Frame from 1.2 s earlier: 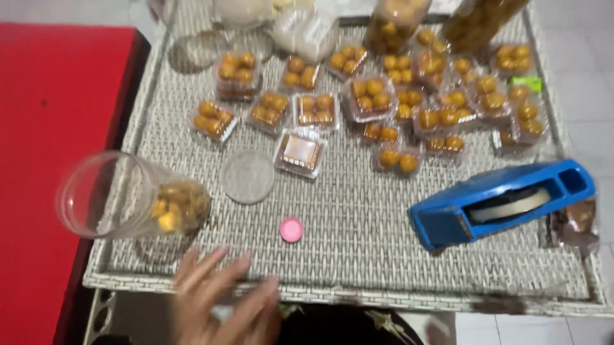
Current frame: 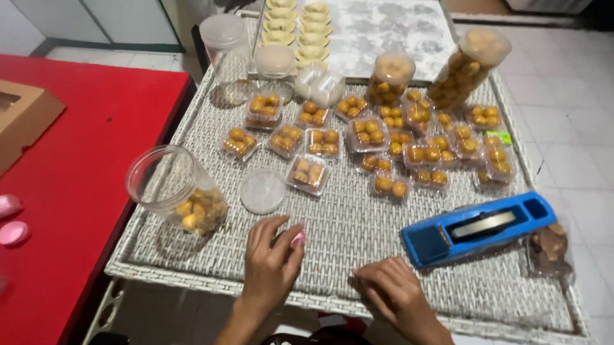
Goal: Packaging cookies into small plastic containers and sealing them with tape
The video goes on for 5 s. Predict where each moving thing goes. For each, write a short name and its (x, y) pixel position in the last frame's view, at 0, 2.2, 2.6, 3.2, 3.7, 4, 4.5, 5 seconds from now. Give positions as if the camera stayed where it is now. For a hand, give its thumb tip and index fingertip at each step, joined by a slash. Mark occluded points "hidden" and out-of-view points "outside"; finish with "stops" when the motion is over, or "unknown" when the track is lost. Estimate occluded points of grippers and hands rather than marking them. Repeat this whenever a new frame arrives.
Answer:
empty clear plastic clamshell container: hidden hidden hidden (356, 208) (354, 221) (355, 225) (355, 213) (350, 206)
left hand: (299, 240)/(302, 226) (317, 68)/(310, 45) (315, 44)/(319, 40) (357, 183)/(363, 179) (345, 204)/(330, 183) (333, 211)/(319, 178) (349, 257)/(350, 242) (318, 250)/(309, 230)

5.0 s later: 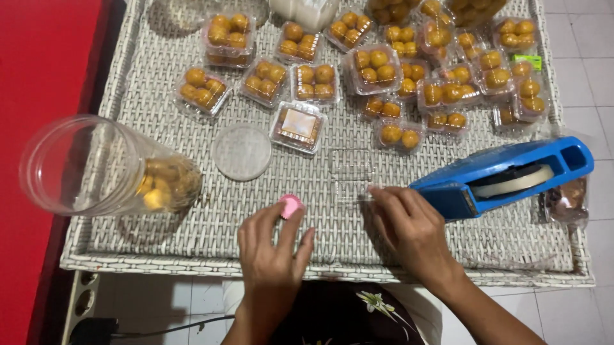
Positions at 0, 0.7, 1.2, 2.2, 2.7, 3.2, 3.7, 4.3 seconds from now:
stack of pink paper cups: (290, 205) (302, 220) (314, 225) (320, 230) (326, 229) (327, 234) (305, 219) (304, 218)
left hand: (312, 230)/(300, 209) (311, 237)/(304, 203) (316, 236)/(326, 212) (321, 238)/(332, 218) (326, 237)/(336, 215) (329, 237)/(338, 217) (310, 225)/(315, 207) (309, 224)/(315, 206)
right hand: (374, 206)/(372, 189) (311, 239)/(313, 226) (322, 248)/(316, 238) (327, 251)/(321, 240) (332, 249)/(327, 237) (335, 243)/(331, 238) (360, 199)/(357, 189) (359, 192)/(358, 197)

